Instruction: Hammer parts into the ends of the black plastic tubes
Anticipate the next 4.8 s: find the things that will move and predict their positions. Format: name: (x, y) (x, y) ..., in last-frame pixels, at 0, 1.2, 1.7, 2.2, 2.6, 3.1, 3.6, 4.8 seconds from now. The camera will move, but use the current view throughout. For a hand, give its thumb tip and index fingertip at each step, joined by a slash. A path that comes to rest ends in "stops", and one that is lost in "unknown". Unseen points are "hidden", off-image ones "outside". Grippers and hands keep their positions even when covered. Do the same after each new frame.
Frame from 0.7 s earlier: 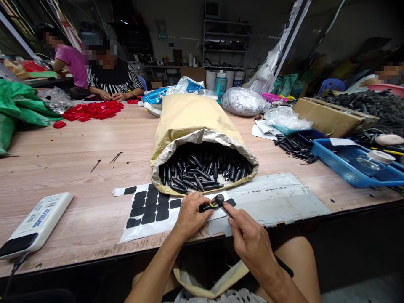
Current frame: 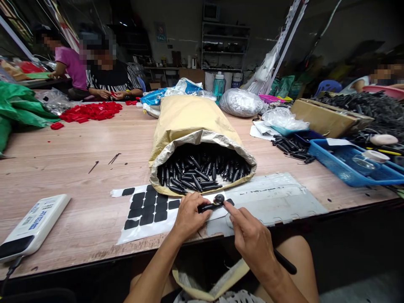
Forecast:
small hammer with black handle: (229, 211) (254, 200) (253, 200) (254, 200) (254, 200) (255, 200) (255, 204) (254, 200)
black plastic tube: (207, 207) (215, 203) (219, 273) hidden hidden hidden hidden hidden
black plastic tube: hidden hidden hidden hidden (201, 176) (213, 206) stops
left hand: (208, 211)/(211, 206) (207, 198)/(205, 211) (215, 267)/(217, 270) (216, 273)/(219, 261) (191, 188)/(204, 181) (215, 211)/(215, 205) (213, 210)/(215, 205) (209, 210)/(212, 204)
right hand: (238, 218)/(226, 201) (257, 201)/(252, 193) (257, 201)/(253, 193) (258, 201)/(253, 193) (257, 202)/(252, 193) (257, 201)/(253, 193) (256, 205)/(250, 194) (259, 202)/(252, 194)

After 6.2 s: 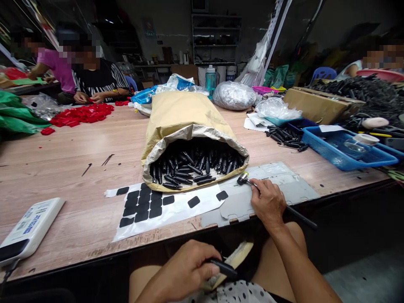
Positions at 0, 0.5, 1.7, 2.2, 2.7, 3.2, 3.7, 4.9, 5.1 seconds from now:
small hammer with black handle: (253, 186) (252, 185) (253, 186) (223, 200) (227, 199) (252, 187) (256, 183) stops
left hand: (215, 263)/(223, 263) (210, 260)/(215, 249) (210, 202)/(210, 198) (210, 202)/(208, 201) (209, 202)/(210, 198) (205, 202)/(209, 197) (204, 203)/(210, 197) (214, 249)/(212, 244) outside/(229, 279)
right hand: (254, 187)/(251, 180) (254, 187)/(251, 180) (255, 187)/(251, 181) (229, 203)/(218, 191) (233, 203)/(221, 192) (255, 189)/(249, 182) (258, 185)/(254, 178) stops

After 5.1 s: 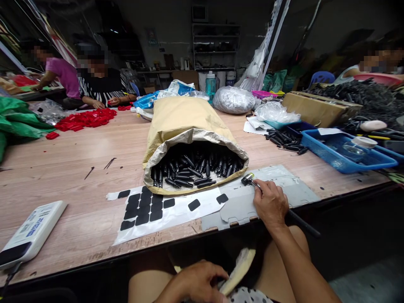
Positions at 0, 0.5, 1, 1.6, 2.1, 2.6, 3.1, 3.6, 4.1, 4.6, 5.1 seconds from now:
small hammer with black handle: (257, 186) (257, 186) (257, 186) (243, 193) (222, 203) (240, 194) (264, 183) stops
black plastic tube: (173, 183) (173, 183) (209, 199) (210, 200) (206, 200) (209, 200) (211, 199) (212, 199) hidden hidden hidden
left hand: outside/(230, 285) (169, 185)/(175, 178) (207, 204)/(209, 199) (207, 205)/(210, 201) (207, 204)/(210, 202) (205, 205)/(210, 200) (205, 204)/(208, 200) (208, 203)/(211, 201) (203, 251)/(207, 245) (213, 237)/(217, 235) (185, 187)/(185, 184)
right hand: (258, 188)/(256, 181) (258, 188)/(256, 181) (258, 188)/(256, 181) (245, 194)/(237, 186) (228, 205)/(216, 196) (244, 196)/(235, 187) (265, 184)/(262, 178) stops

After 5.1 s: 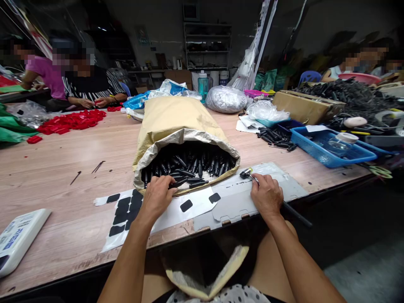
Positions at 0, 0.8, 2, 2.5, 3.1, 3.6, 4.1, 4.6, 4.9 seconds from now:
small hammer with black handle: (255, 180) (236, 188) (239, 185) (251, 180) stops
black plastic tube: (177, 183) (203, 200) (202, 200) (202, 198) (204, 196) (220, 275) hidden hidden hidden
left hand: (177, 188)/(177, 185) (200, 205)/(201, 199) (198, 206)/(201, 200) (199, 202)/(202, 198) (199, 195)/(201, 201) (210, 265)/(214, 268) unknown
right hand: (255, 181)/(254, 175) (238, 189)/(231, 182) (243, 186)/(237, 178) (252, 182)/(249, 175) stops

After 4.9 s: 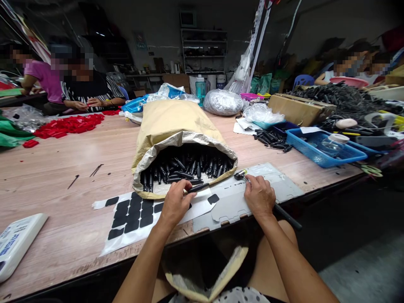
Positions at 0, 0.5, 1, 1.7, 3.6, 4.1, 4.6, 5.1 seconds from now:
small hammer with black handle: (249, 181) (243, 183) (210, 201) (212, 200) (248, 182) (248, 182) (249, 182) (232, 193)
black plastic tube: (197, 188) (198, 202) (198, 203) (199, 202) hidden hidden hidden hidden
black plastic tube: hidden (193, 182) (193, 182) (193, 182) (193, 182) (194, 182) (199, 201) (198, 203)
left hand: (193, 194)/(193, 191) (196, 206)/(197, 201) stops
right hand: (249, 183)/(247, 176) (243, 184)/(239, 176) (213, 203)/(205, 195) (216, 202)/(207, 193) (248, 184)/(246, 177) (248, 184)/(246, 177) (248, 184)/(246, 177) (232, 193)/(227, 185)

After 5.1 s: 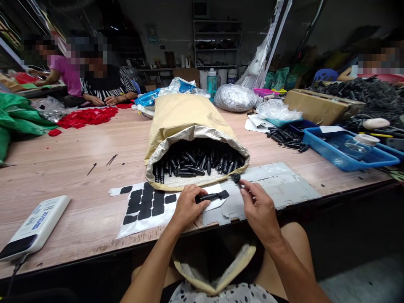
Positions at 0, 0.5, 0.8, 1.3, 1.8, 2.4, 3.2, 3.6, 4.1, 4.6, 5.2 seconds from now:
small hammer with black handle: (244, 189) (216, 202) (225, 198) (252, 182) (260, 181) (260, 181) (260, 180) (261, 180) (261, 180) (261, 180) (222, 200)
black plastic tube: hidden hidden hidden hidden hidden hidden (196, 171) (196, 170) (201, 180) (205, 194) (203, 196)
left hand: (207, 201)/(208, 197) (207, 201)/(205, 200) (207, 201)/(207, 197) (204, 203)/(208, 197) (205, 201)/(208, 196) (209, 202)/(210, 201) (221, 254)/(222, 250) (198, 172)/(199, 167) (200, 182)/(201, 180) (205, 197)/(206, 193) (206, 198)/(206, 194)
right hand: (245, 190)/(239, 181) (222, 204)/(211, 193) (227, 200)/(218, 190) (254, 184)/(250, 176) (260, 182)/(258, 176) (260, 182)/(258, 176) (260, 182)/(258, 175) (260, 182)/(258, 176) (260, 182)/(258, 175) (261, 182)/(258, 175) (226, 200)/(217, 193)

